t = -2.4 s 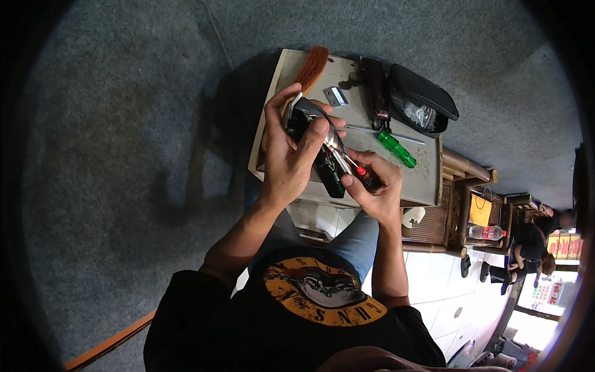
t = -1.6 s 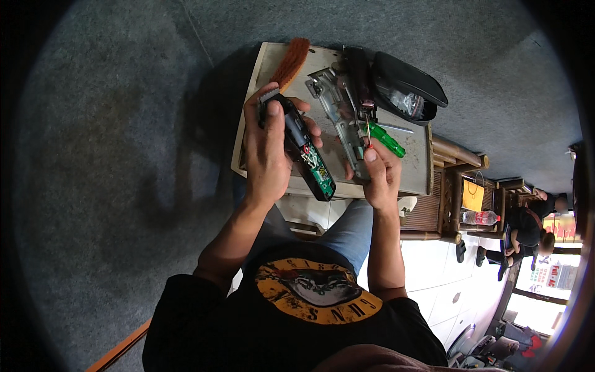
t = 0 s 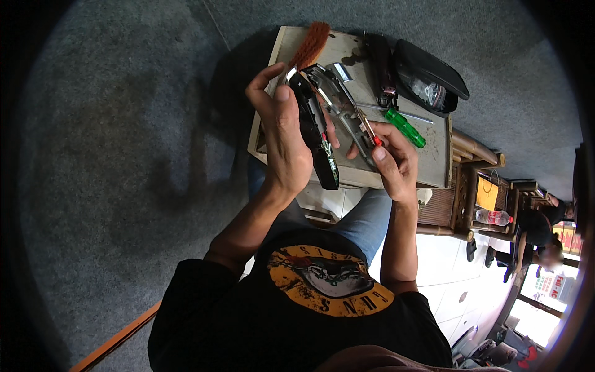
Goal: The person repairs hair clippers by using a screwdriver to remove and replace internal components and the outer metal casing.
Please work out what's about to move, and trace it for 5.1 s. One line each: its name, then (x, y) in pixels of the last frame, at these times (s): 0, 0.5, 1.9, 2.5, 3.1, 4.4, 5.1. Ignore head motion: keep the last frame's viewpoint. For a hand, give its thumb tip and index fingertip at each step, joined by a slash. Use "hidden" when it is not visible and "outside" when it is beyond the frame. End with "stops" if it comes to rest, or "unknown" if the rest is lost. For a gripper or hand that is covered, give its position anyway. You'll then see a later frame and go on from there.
black hair clipper body with green circuit board: (313, 130) (314, 129) (316, 127) (313, 127) (311, 127) (304, 119) (306, 113)
silver metal clipper casing: (342, 112) (332, 115) (324, 113) (323, 114) (321, 114) (316, 110) (323, 106)
red-handled screwdriver: (377, 140) (369, 143) (360, 149) (358, 148) (355, 150) (349, 143) (357, 137)
left hand: (277, 90)/(292, 68) (278, 93)/(283, 65) (278, 79)/(296, 65) (278, 79)/(299, 64) (277, 78)/(298, 64) (269, 71)/(307, 67) (262, 74)/(297, 60)
right hand: (372, 150)/(358, 125) (350, 158)/(355, 131) (340, 163)/(352, 136) (339, 162)/(351, 135) (337, 165)/(350, 138) (327, 154)/(342, 123) (339, 147)/(347, 143)

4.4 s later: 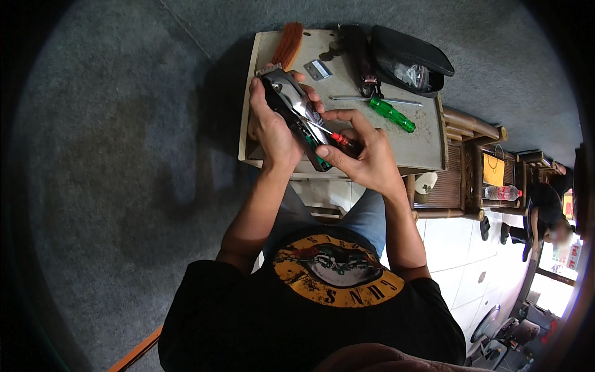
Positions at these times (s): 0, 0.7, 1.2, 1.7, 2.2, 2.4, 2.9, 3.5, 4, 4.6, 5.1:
black hair clipper body with green circuit board: (292, 121) (292, 115) (292, 118) (299, 126) (292, 135) (289, 136) (291, 138) (306, 157) (312, 170) (305, 180) (327, 163)
silver metal clipper casing: (302, 111) (309, 105) (336, 96) (339, 90) (346, 84) (342, 81) (353, 86) (361, 89) (418, 115) (412, 118) (422, 116)
red-handled screwdriver: (338, 139) (347, 131) (362, 124) (366, 122) (368, 115) (367, 116) (373, 111) (379, 110) (386, 107) (367, 121) (385, 107)
left hand: (251, 80)/(288, 71) (245, 85)/(277, 65) (245, 86)/(281, 72) (267, 82)/(303, 69) (264, 76)/(317, 89) (261, 74)/(309, 89) (271, 75)/(320, 94) (294, 92)/(348, 113) (307, 99)/(363, 132) (313, 106)/(367, 133) (313, 134)/(350, 152)
right hand: (318, 152)/(330, 119) (330, 143)/(338, 138) (347, 134)/(351, 135) (351, 129)/(351, 131) (355, 122)/(348, 122) (354, 124)/(348, 124) (365, 121)/(353, 123) (380, 119)/(360, 118) (356, 119)/(371, 123) (347, 151)/(366, 146) (371, 117)/(372, 122)

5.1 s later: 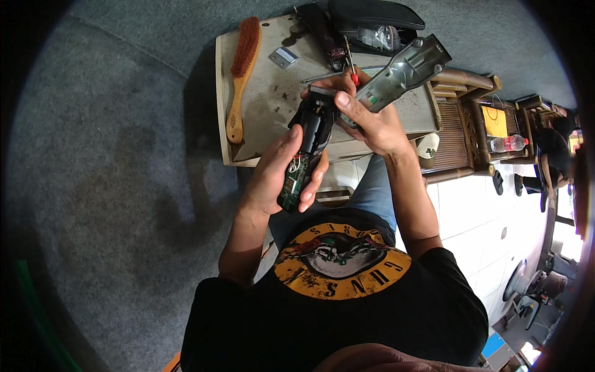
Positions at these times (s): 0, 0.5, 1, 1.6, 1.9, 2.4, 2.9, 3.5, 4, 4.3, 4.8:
black hair clipper body with green circuit board: (307, 149) (316, 151) (318, 158) (323, 158) (322, 157) (282, 130) (255, 92) stops
silver metal clipper casing: (396, 78) (379, 53) (363, 49) (375, 56) (374, 55) (358, 35) (326, 50) (295, 74) (264, 78) stops
red-handled screwdriver: (354, 78) (350, 55) (339, 43) (344, 57) (342, 60) hidden hidden (324, 89) (305, 81) stops
left hand: (286, 123)/(331, 132) (324, 144)/(326, 149) (326, 152)/(325, 157) (333, 157)/(329, 159) (328, 150)/(328, 155) (251, 110)/(300, 135) (218, 94)/(265, 79) (224, 99)/(260, 68) (231, 100)/(262, 71) (234, 99)/(268, 70) (235, 98)/(270, 70)
right hand: (340, 92)/(346, 96) (340, 55)/(328, 71) (338, 43)/(329, 69) (351, 45)/(340, 71) (342, 48)/(335, 71) (344, 57)/(346, 84) (332, 74)/(332, 94) (290, 105)/(320, 93) (272, 105)/(303, 87) stops

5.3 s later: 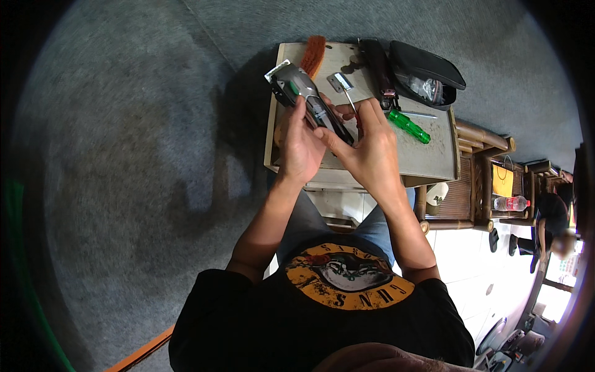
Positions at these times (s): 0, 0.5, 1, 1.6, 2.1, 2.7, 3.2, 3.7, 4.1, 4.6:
red-handled screwdriver: (356, 112) (357, 126) (358, 127) (365, 126) (365, 128) (371, 128) (364, 130) (367, 133) stops
left hand: (296, 99)/(321, 91) (300, 98)/(319, 100) (318, 103)/(315, 92) (328, 108)/(317, 93) (329, 108)/(321, 95) (331, 108)/(320, 91) (339, 112)/(318, 87) (337, 111)/(320, 89) (329, 107)/(316, 93) (332, 110)/(318, 92)
right hand: (323, 135)/(349, 116) (332, 146)/(351, 126) (335, 143)/(350, 125) (335, 142)/(352, 123) (335, 140)/(350, 122) (335, 140)/(351, 126) (336, 142)/(346, 114) stops

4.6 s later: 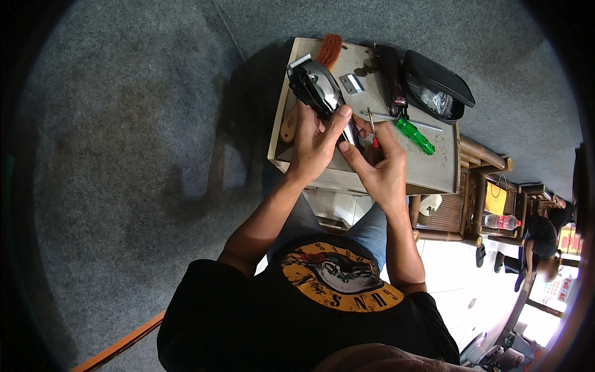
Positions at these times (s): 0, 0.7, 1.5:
black hair clipper body with green circuit board: (323, 106) (321, 107) (329, 119)
silver metal clipper casing: (333, 100) (327, 101) (330, 114)
red-handled screwdriver: (375, 140) (367, 141) (386, 135)
left hand: (346, 110)/(333, 91) (338, 107)/(335, 98) (333, 103)/(350, 97)
right hand: (344, 147)/(357, 121) (338, 146)/(355, 126) (362, 129)/(365, 122)

